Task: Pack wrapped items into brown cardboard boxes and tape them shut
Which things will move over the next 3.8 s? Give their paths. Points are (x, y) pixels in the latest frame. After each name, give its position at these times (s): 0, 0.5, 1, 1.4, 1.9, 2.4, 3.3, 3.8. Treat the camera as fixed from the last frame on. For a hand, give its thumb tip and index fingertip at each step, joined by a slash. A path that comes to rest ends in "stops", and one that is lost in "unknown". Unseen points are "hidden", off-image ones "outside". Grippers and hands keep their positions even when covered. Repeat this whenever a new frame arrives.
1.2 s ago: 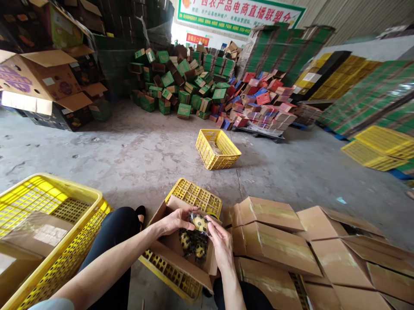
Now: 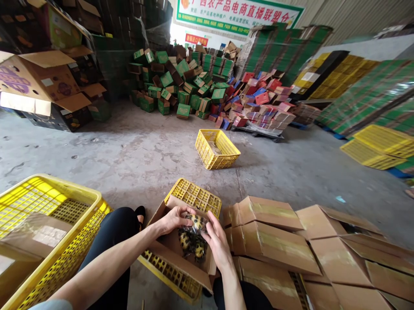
yellow fruit in clear, black-printed plastic wrapper: (198, 222) (199, 222) (198, 222) (196, 221) (197, 217) (194, 213) (198, 219) (197, 221)
left hand: (194, 224)/(194, 214) (195, 223)/(198, 203) (195, 226)/(198, 215) (193, 226)/(198, 212) (193, 217)/(196, 208) (191, 207)/(194, 205) (194, 215)/(195, 199) (197, 227)/(199, 203)
right hand: (210, 221)/(210, 210) (202, 226)/(203, 218) (202, 228)/(207, 209) (202, 227)/(202, 213) (201, 226)/(202, 215) (201, 227)/(202, 214) (203, 224)/(203, 213) (195, 230)/(198, 216)

